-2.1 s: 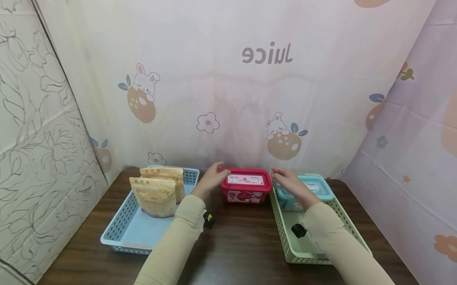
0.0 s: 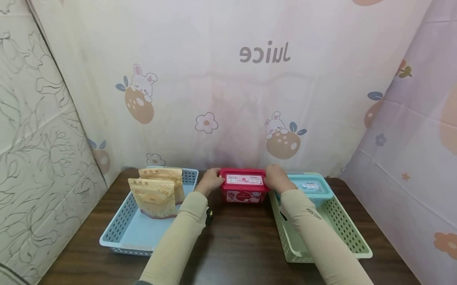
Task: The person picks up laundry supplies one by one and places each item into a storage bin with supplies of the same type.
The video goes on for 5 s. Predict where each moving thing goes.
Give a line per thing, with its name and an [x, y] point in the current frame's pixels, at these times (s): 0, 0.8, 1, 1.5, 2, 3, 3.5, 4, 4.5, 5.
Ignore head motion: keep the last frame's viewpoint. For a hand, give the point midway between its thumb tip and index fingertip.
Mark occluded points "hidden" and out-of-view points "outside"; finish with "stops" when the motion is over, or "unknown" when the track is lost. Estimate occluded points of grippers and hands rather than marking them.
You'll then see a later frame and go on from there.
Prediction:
red laundry pod box: [244, 186] [243, 189] [242, 190] [239, 192] [237, 195] [237, 202] [236, 205] [236, 210] [235, 213] [235, 214]
left hand: [229, 174] [228, 179] [227, 180] [223, 182] [221, 185] [219, 192] [218, 195] [217, 200] [217, 204] [217, 206]
right hand: [274, 179] [271, 182] [270, 182] [268, 184] [266, 186] [266, 193] [266, 197] [266, 202] [267, 206] [267, 208]

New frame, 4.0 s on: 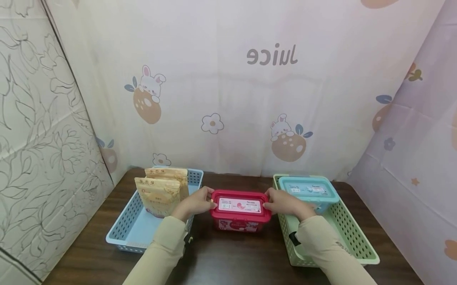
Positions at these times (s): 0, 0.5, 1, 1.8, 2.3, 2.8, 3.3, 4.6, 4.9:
red laundry pod box: [241, 211] [239, 214] [240, 216] [240, 216] [239, 216] [240, 215] [240, 215] [241, 203] [241, 201]
left hand: [222, 201] [222, 205] [221, 206] [221, 206] [222, 207] [222, 206] [221, 205] [219, 189] [218, 185]
right hand: [271, 204] [271, 208] [271, 210] [271, 211] [270, 210] [271, 209] [272, 209] [277, 196] [278, 192]

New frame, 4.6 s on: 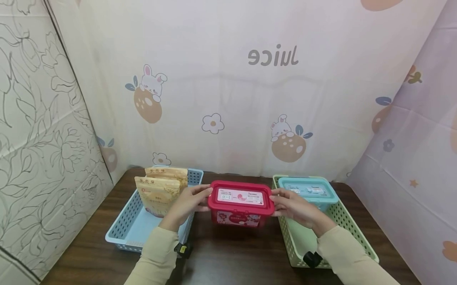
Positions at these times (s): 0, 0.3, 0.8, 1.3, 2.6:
red laundry pod box: [241, 203] [241, 201] [244, 196] [250, 195] [286, 201]
left hand: [219, 189] [219, 185] [221, 181] [226, 180] [262, 188]
right hand: [277, 197] [278, 193] [282, 188] [288, 187] [327, 194]

